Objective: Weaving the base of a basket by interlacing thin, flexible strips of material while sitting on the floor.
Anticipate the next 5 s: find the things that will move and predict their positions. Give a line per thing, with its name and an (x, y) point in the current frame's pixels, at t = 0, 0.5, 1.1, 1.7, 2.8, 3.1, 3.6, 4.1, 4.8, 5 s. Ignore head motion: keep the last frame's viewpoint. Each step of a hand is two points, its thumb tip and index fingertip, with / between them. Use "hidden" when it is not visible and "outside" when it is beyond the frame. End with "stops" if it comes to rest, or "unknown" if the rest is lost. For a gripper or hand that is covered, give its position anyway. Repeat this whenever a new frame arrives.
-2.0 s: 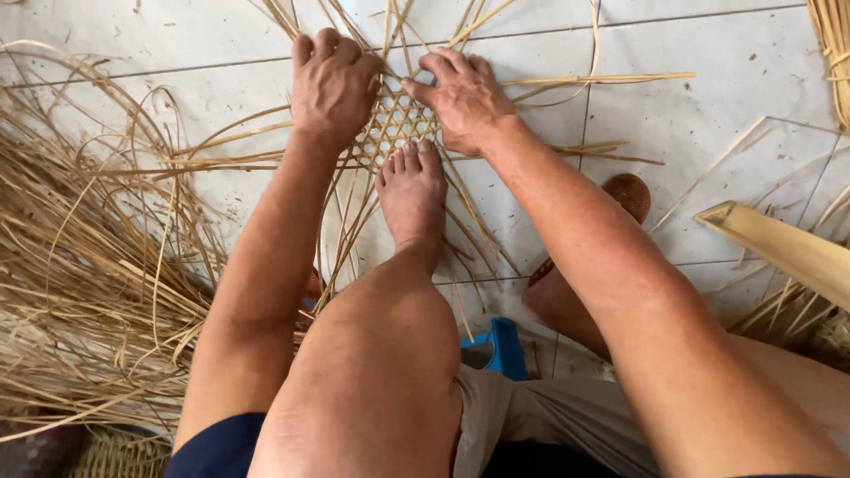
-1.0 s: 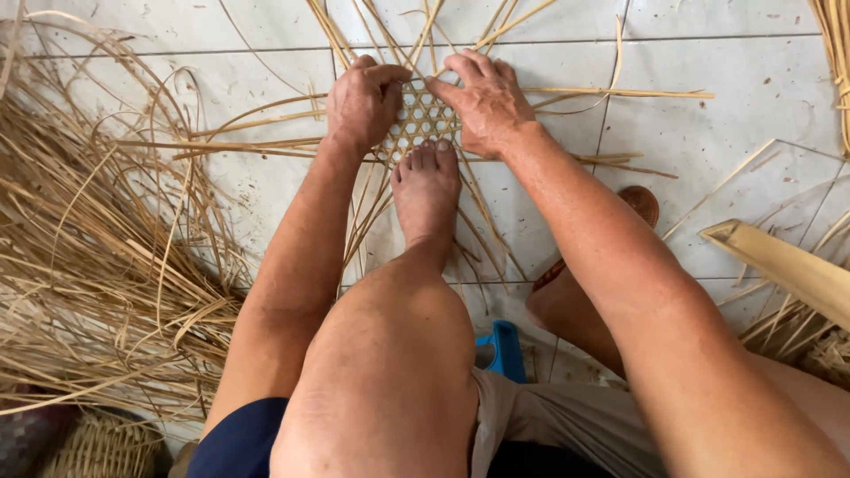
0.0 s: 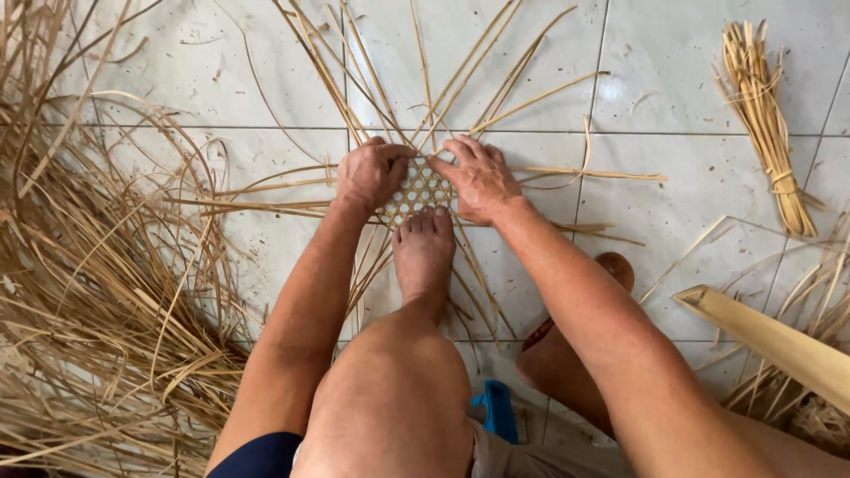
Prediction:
left hand: (407, 160)/(411, 154) (410, 165)/(414, 157) (402, 152)/(406, 153) (408, 151)/(394, 158) (401, 151)/(411, 150) (402, 149)/(413, 153) (403, 150)/(413, 155) (400, 149)/(394, 162) (403, 148)/(397, 157) (408, 162)/(408, 150)
right hand: (467, 187)/(428, 160) (468, 185)/(428, 159) (466, 187)/(425, 160) (465, 198)/(427, 161) (465, 187)/(427, 161) (447, 144)/(443, 119) (444, 112)/(456, 93) (381, 136)/(419, 132) (364, 132)/(398, 121) (359, 148)/(378, 122)

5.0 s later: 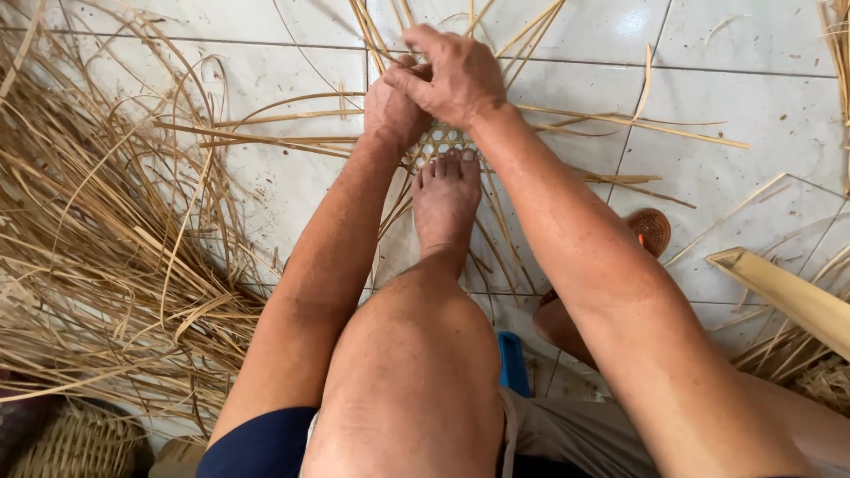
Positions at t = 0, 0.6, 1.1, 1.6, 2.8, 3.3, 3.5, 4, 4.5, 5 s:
left hand: (436, 95)/(436, 81) (429, 80)/(437, 78) (431, 77)/(441, 85) (435, 78)/(441, 85) (416, 95)/(410, 89) (245, 109)/(220, 91) (427, 154)/(418, 145) (414, 76)/(419, 55) (444, 65)/(469, 52) (427, 41)/(415, 46)
right hand: (384, 75)/(407, 43) (434, 24)/(435, 50) (456, 72)/(447, 67) (476, 115)/(459, 83) (476, 109)/(445, 79) (478, 120)/(449, 76) (478, 118)/(449, 78) (478, 124)/(445, 82) (470, 131)/(448, 77) (465, 138)/(447, 80)

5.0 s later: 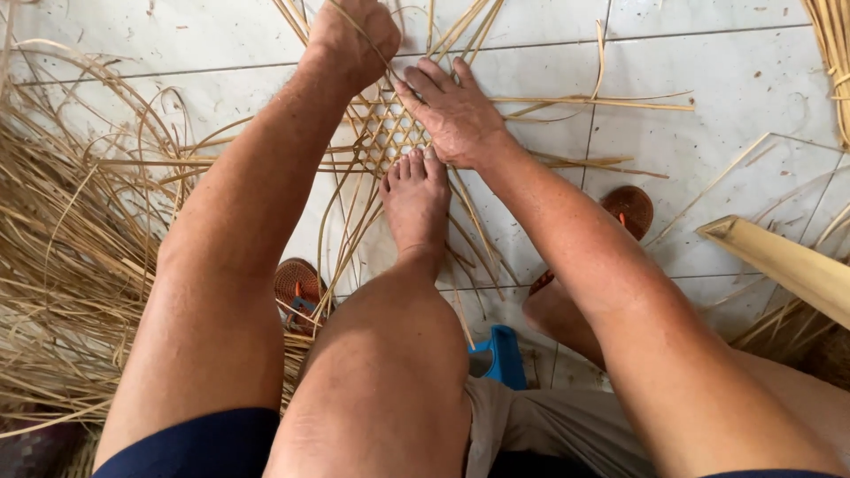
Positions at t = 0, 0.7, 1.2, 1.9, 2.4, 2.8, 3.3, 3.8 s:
left hand: (373, 50)/(363, 56) (378, 71)/(373, 66) (315, 136)/(314, 139) (343, 45)/(345, 51) (382, 94)/(383, 88) (373, 96)/(385, 94) (369, 94)/(361, 85) (362, 101)/(363, 98)
right hand: (426, 140)/(399, 85) (424, 143)/(399, 86) (425, 135)/(400, 85) (425, 132)/(401, 88) (424, 143)/(398, 86) (431, 152)/(399, 87) (434, 152)/(383, 93) (421, 151)/(381, 90)

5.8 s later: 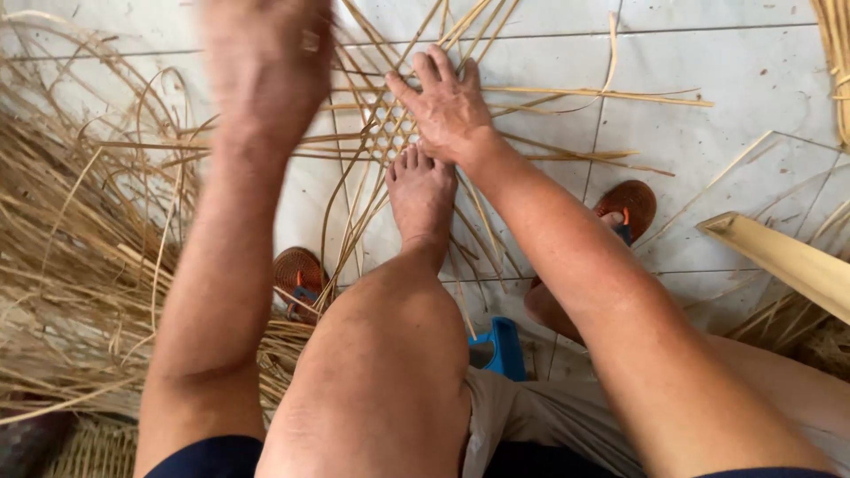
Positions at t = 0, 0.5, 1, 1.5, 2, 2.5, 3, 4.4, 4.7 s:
hexagonal woven basket base with radiating strips: (398, 125) (396, 120) (396, 124) (396, 124) (399, 121) (403, 119) (404, 115) hidden outside
left hand: (359, 39)/(359, 42) (382, 59)/(383, 59) (423, 45)/(416, 32) (394, 41)/(400, 26) (384, 75)/(389, 73) (390, 75)/(396, 67) (384, 80)/(397, 71) unknown
right hand: (425, 140)/(391, 72) (427, 120)/(393, 73) (408, 129)/(391, 85) (409, 120)/(392, 94) (398, 130)/(393, 74) (437, 124)/(400, 75) (446, 95)/(404, 52) unknown

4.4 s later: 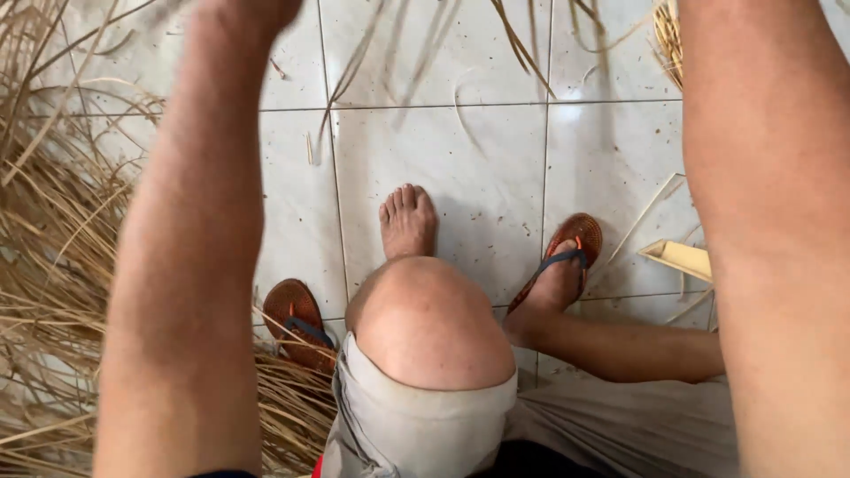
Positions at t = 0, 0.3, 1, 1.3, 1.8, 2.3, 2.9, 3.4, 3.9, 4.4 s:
hexagonal woven basket base with radiating strips: hidden (419, 19) (412, 77) (406, 136) (395, 158) (406, 167) (417, 161) stops

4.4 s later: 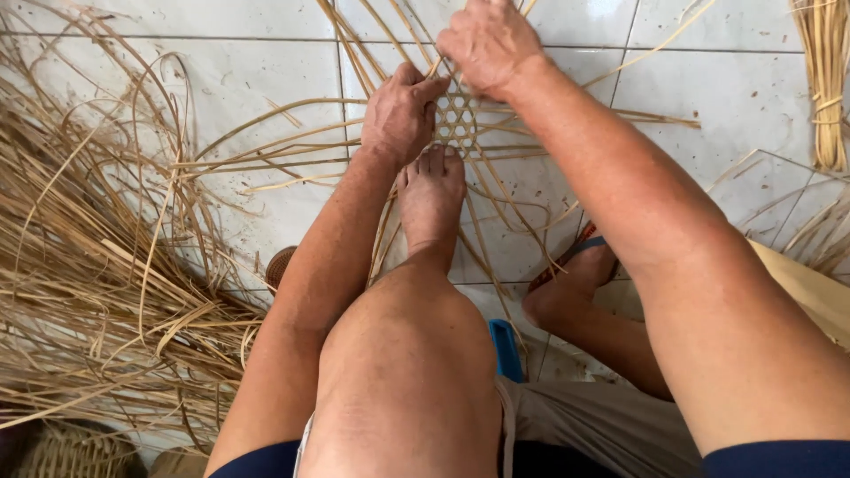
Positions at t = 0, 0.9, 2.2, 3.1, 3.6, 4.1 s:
left hand: (429, 100)/(446, 81) (427, 103)/(446, 79) (427, 96)/(446, 81) (423, 102)/(445, 79) (448, 55)/(451, 30) (435, 53)/(418, 72)
right hand: (468, 65)/(458, 59) (492, 39)/(480, 37) (465, 42)/(465, 50) (463, 63)/(455, 73) (459, 62)/(455, 70) (475, 63)/(465, 78)

